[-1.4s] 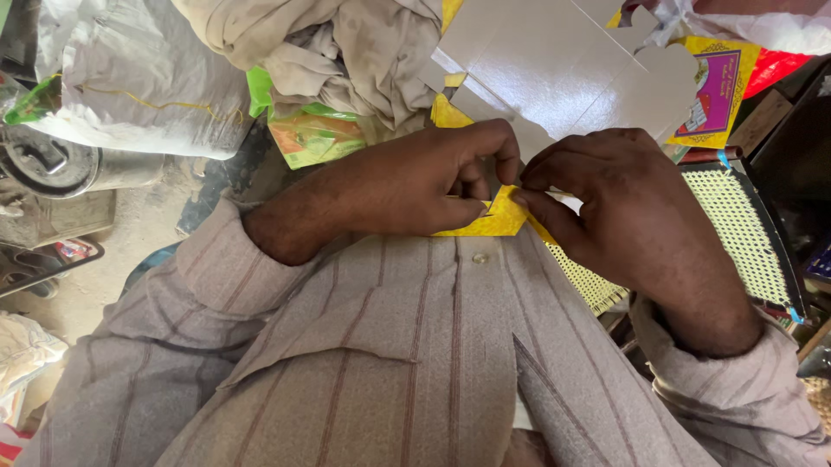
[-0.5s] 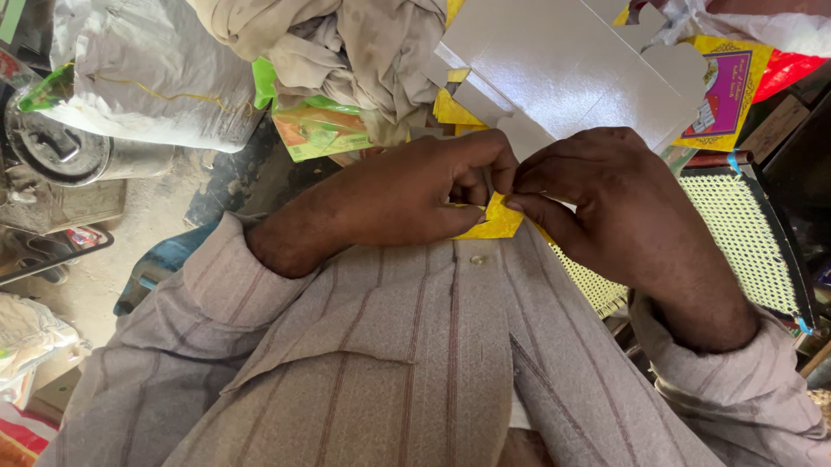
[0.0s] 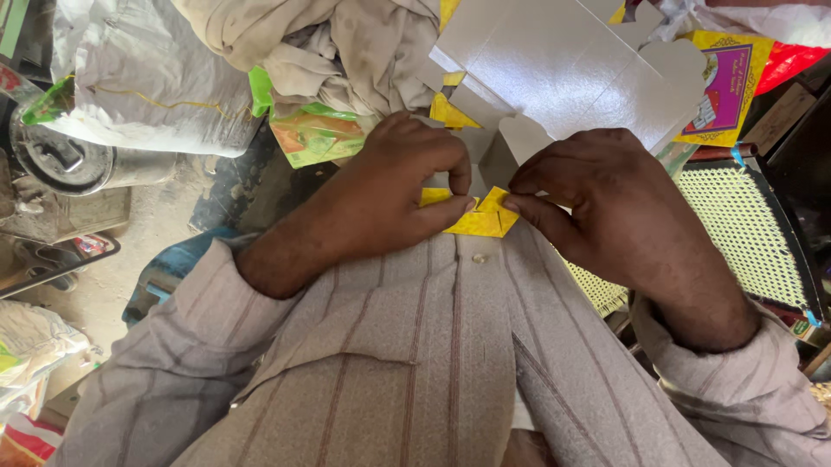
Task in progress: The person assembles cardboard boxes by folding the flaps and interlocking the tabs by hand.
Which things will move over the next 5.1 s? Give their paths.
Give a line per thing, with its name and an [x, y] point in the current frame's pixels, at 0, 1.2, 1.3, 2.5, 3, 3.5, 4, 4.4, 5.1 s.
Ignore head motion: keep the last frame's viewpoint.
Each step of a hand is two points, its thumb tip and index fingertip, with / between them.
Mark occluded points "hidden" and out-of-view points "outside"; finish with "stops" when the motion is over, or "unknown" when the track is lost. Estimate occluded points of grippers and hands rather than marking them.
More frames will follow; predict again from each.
yellow and magenta sweet box: [478, 192] [470, 185] [470, 183] [475, 200] [476, 196] [489, 119] [496, 107] [506, 92] [510, 111]
left hand: [465, 206]/[452, 188] [457, 207]/[453, 187] [458, 206]/[454, 185] [468, 220]/[472, 189] [468, 223]/[488, 177] [463, 177]/[479, 118] [467, 181]/[493, 130] [498, 187]/[526, 161] [401, 71]/outside
right hand: [512, 210]/[519, 201] [497, 197]/[503, 184] [497, 194]/[507, 181] [494, 211]/[494, 192] [505, 211]/[501, 190] [511, 180]/[521, 151] [521, 170]/[526, 150] [571, 137]/[545, 101] [585, 146]/[572, 100]

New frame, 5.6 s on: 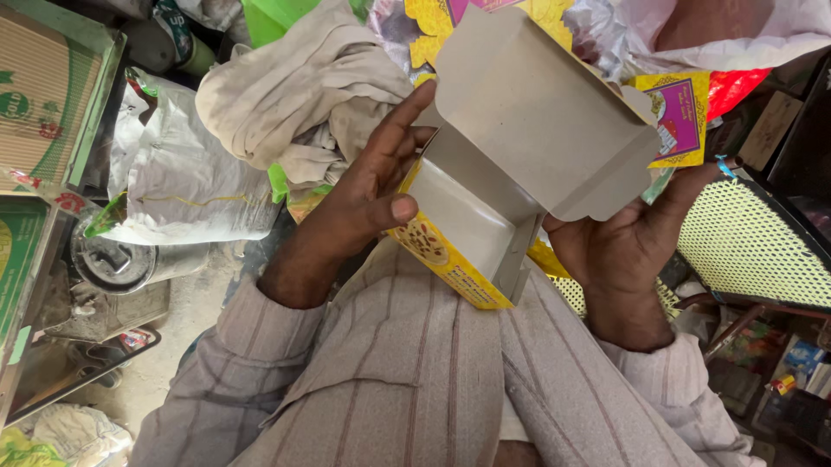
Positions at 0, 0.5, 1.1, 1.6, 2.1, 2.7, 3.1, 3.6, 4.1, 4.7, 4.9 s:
yellow and magenta sweet box: [487, 201] [479, 205] [470, 217] [459, 211] [452, 210] [472, 211] [461, 214] [461, 230] [468, 213] stops
left hand: [408, 209]/[430, 88] [405, 209]/[442, 113] [397, 198]/[440, 142] [393, 167]/[438, 151] [390, 161]/[432, 151] [399, 175]/[439, 152] [398, 176]/[432, 141] [400, 184]/[437, 146] [441, 230]/[427, 135] [481, 241]/[433, 182] [477, 231]/[431, 178]
right hand: [707, 180]/[591, 142] [596, 203]/[582, 147] [542, 274]/[537, 199] [525, 246]/[517, 185] [520, 254]/[505, 195] [581, 258]/[529, 162] [516, 264]/[503, 164] [508, 285]/[484, 180] [532, 288]/[513, 191] [534, 275]/[511, 190] [534, 272]/[512, 181]

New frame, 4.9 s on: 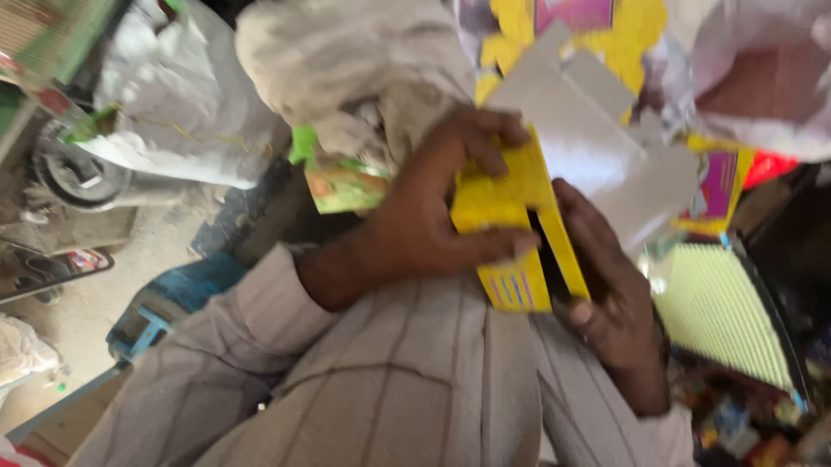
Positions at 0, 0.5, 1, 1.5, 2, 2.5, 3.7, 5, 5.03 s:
yellow and magenta sweet box: [517, 221] [500, 200] [496, 207] [493, 210] [489, 215] [489, 216] [478, 206] [490, 222] [490, 222]
left hand: [521, 245]/[490, 180] [457, 134]/[456, 143] [472, 134]/[492, 156] [461, 137]/[473, 160] [466, 137]/[489, 155] [466, 140]/[495, 156] [457, 131]/[500, 152] [472, 150]/[502, 149] [473, 149]/[503, 149]
right hand: [576, 302]/[562, 202] [563, 256]/[560, 197] [534, 249]/[545, 192] [529, 236]/[577, 159] [523, 238]/[535, 176] [518, 243]/[524, 179] [506, 275]/[498, 222] [504, 233]/[504, 174] [503, 233]/[503, 173]

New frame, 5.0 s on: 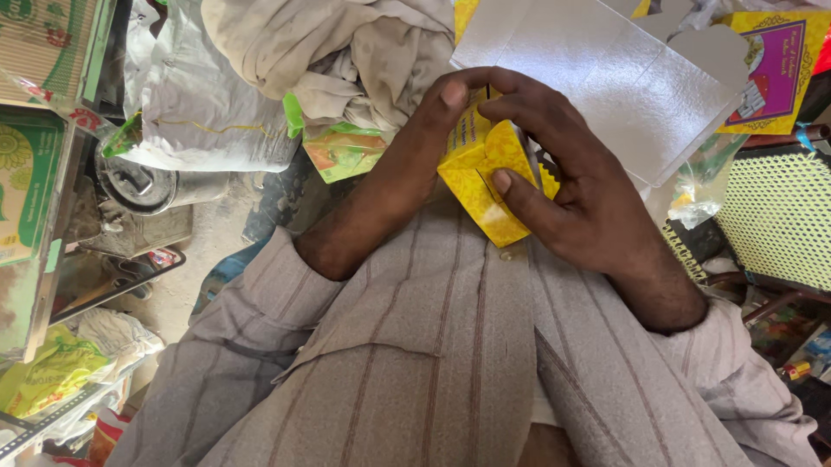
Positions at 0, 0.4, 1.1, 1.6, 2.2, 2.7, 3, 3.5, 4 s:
yellow and magenta sweet box: [486, 169] [489, 172] [494, 162] [496, 163] [495, 165] [490, 165] [493, 168] [506, 155] [527, 125]
left hand: [448, 87]/[494, 77] [452, 123]/[486, 72] [493, 173]/[484, 100] [489, 177]/[479, 117] [481, 176]/[474, 121] [481, 180]/[467, 122] [491, 178]/[481, 120] [494, 193]/[477, 78] [509, 210]/[493, 67]
right hand: [499, 179]/[486, 109] [521, 157]/[502, 99] [523, 161]/[520, 114] [518, 161]/[518, 105] [518, 148]/[522, 107] [508, 150]/[514, 109] [521, 153]/[501, 107] [534, 181]/[520, 127] [512, 194]/[623, 67]

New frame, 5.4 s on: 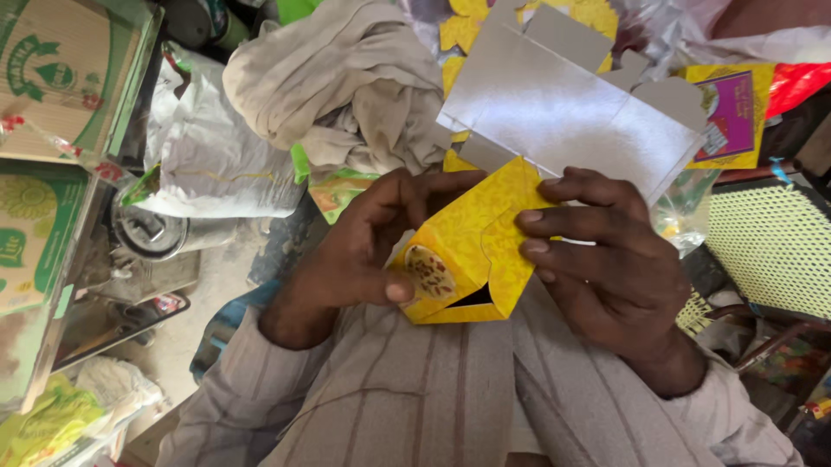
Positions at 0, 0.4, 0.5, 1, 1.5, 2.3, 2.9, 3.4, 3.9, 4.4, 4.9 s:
yellow and magenta sweet box: [474, 243] [475, 243] [479, 242] [489, 247] [495, 215] [495, 224] [489, 219] [489, 214] [494, 203] [501, 188] [515, 194]
left hand: [409, 290]/[419, 228] [427, 294]/[418, 236] [432, 298]/[420, 238] [440, 312]/[462, 209] [465, 286]/[439, 166] [457, 292]/[444, 178] [449, 287]/[439, 176] [450, 235]/[436, 138] [459, 223]/[460, 181] [453, 236]/[444, 157] [459, 219]/[461, 158]
right hand: [534, 263]/[532, 245] [533, 262]/[532, 237] [534, 259]/[534, 231] [544, 266]/[552, 144] [535, 243]/[549, 156] [525, 277]/[556, 169] [526, 269]/[568, 152] [518, 241]/[537, 172] [527, 205]/[550, 131] [517, 221]/[564, 119] [551, 227]/[557, 161]

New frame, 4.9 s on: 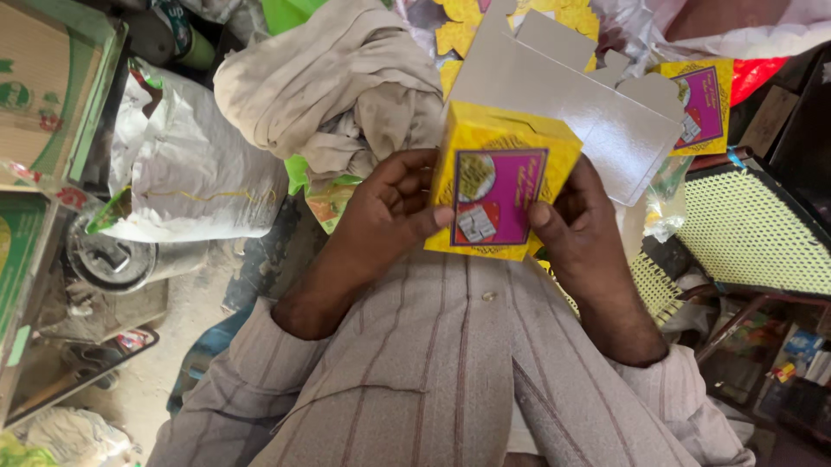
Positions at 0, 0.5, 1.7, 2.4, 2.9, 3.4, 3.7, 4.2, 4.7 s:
yellow and magenta sweet box: [500, 184] [490, 178] [520, 192] [499, 163] [421, 167] [341, 134] hidden hidden hidden
yellow and magenta sweet box: [693, 106] [693, 106] [726, 106] [751, 74] [486, 164] [381, 174] [465, 222] [606, 353] outside
left hand: [449, 212]/[445, 154] [450, 188]/[439, 162] [509, 216]/[490, 179] [488, 172]/[470, 162] [427, 153]/[420, 136] [362, 174]/[347, 121] [427, 201]/[428, 143] [543, 291]/[549, 253] [597, 394]/[596, 349]
right hand: [538, 211]/[536, 151] [538, 216]/[517, 168] [716, 123]/[722, 120] [756, 116]/[748, 89] [507, 175]/[482, 136] [437, 174]/[426, 134] [477, 222]/[501, 182] [569, 348]/[595, 312] outside

